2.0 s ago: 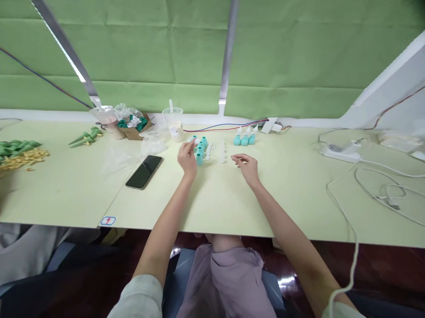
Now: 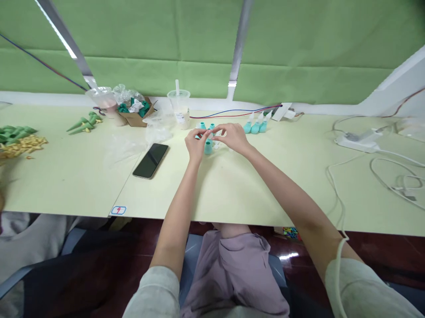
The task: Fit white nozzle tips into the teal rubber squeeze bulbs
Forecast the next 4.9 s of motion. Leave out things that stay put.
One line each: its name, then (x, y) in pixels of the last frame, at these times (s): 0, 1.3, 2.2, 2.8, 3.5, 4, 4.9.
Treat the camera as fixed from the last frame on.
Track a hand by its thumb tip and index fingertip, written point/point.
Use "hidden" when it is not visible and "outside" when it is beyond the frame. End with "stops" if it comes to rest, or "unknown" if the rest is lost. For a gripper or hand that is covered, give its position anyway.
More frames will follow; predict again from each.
teal squeeze bulb with white collar: (248, 128) (248, 128) (240, 129) (235, 155) (202, 133) (196, 144) (196, 143)
white nozzle tip: (252, 117) (252, 117) (252, 123) (247, 149) (255, 143) (249, 148) (244, 149)
left hand: (208, 129)/(207, 132) (184, 134)/(191, 136) (205, 133)/(201, 127) (236, 155)/(237, 149) (214, 136)/(211, 131) (195, 138)/(193, 136) (198, 139)/(192, 132)
right hand: (211, 135)/(211, 134) (218, 140)/(219, 142) (252, 120)/(250, 121) (244, 150)/(248, 149) (253, 143)/(255, 138) (247, 147)/(247, 146) (243, 150)/(247, 147)

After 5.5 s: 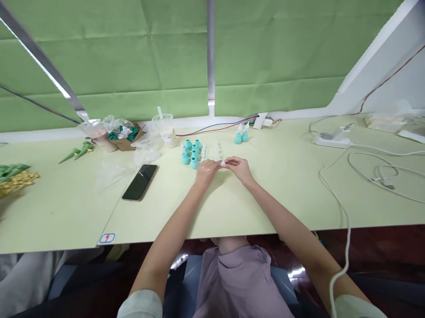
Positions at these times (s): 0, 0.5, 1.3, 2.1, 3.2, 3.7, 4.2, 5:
white nozzle tip: (223, 163) (220, 163) (219, 161) (221, 163) (209, 154) (206, 153) (204, 156) (200, 154)
left hand: (222, 165)/(220, 162) (221, 164)/(218, 160) (219, 164)/(218, 161) (221, 164)/(219, 163) (199, 150)/(198, 152) stops
right hand: (221, 165)/(224, 162) (222, 162)/(220, 161) (222, 162)/(221, 160) (221, 162)/(224, 164) (212, 154)/(208, 154) (210, 152)/(206, 155) (207, 156)/(203, 159) (205, 154)/(197, 151)

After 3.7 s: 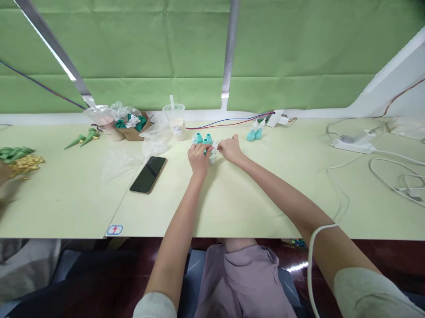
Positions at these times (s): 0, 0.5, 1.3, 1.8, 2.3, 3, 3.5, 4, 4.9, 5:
teal squeeze bulb with white collar: (196, 154) (196, 154) (196, 154) (196, 154) (196, 154) (194, 150) (227, 161) (227, 163) (224, 159) (225, 160)
left hand: (212, 146)/(211, 148) (211, 146)/(210, 148) (214, 148)/(212, 149) (188, 143)/(183, 139) (189, 154)/(190, 145) (197, 147)/(194, 144) (228, 160)/(231, 152) (228, 163)/(231, 156) (225, 159)/(227, 152) (225, 159)/(228, 152)
right hand: (223, 148)/(218, 151) (219, 152)/(214, 154) (219, 150)/(211, 146) (215, 160)/(215, 160) (214, 165)/(213, 163) (218, 152)/(214, 150) (239, 154)/(233, 155) (236, 156)/(234, 157) (250, 145)/(249, 147) (239, 153)/(238, 152)

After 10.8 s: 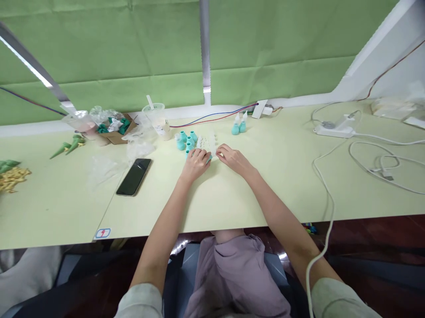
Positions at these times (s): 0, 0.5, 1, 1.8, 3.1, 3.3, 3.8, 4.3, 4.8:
teal squeeze bulb with white collar: (210, 158) (206, 156) (181, 148) (184, 148) (197, 152) (165, 149) (176, 155) (181, 155) (179, 152)
left hand: (209, 160)/(211, 155) (206, 156)/(207, 150) (183, 145)/(180, 140) (185, 146)/(182, 140) (200, 152)/(197, 152) (167, 144)/(164, 142) (176, 151)/(172, 149) (179, 151)/(177, 149) (177, 150)/(169, 145)
right hand: (218, 155)/(216, 155) (220, 153)/(217, 154) (212, 147)/(210, 149) (205, 146)/(204, 145) (222, 140)/(222, 137) (229, 143)/(227, 138) (217, 159)/(212, 149) (217, 159)/(213, 149) (172, 137)/(173, 131)

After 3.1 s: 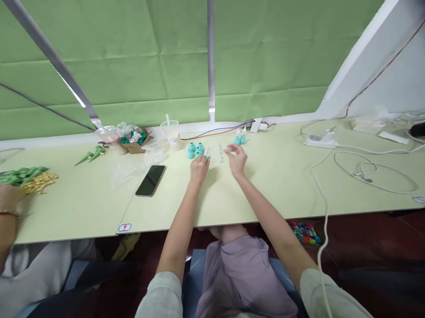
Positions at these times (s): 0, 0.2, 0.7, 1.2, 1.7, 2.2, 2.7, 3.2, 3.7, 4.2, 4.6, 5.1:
teal squeeze bulb with white collar: (191, 154) (191, 154) (191, 154) (191, 154) (190, 152) (193, 151) (213, 162) stops
teal squeeze bulb with white collar: (207, 158) (181, 154) (187, 162) stops
left hand: (209, 157)/(207, 158) (183, 150)/(181, 149) (188, 158)/(184, 156) (190, 158)/(188, 156) (188, 157)/(182, 153) (193, 152)/(190, 145) (217, 164)/(217, 158) (217, 166)/(218, 161) stops
right hand: (227, 148)/(228, 145) (233, 150)/(231, 146) (223, 164)/(219, 156) (223, 164)/(220, 156) (186, 146)/(186, 141) (190, 146)/(189, 145) (219, 160)/(219, 159) (221, 161)/(221, 161) (222, 160)/(221, 159) (225, 162)/(222, 164) stops

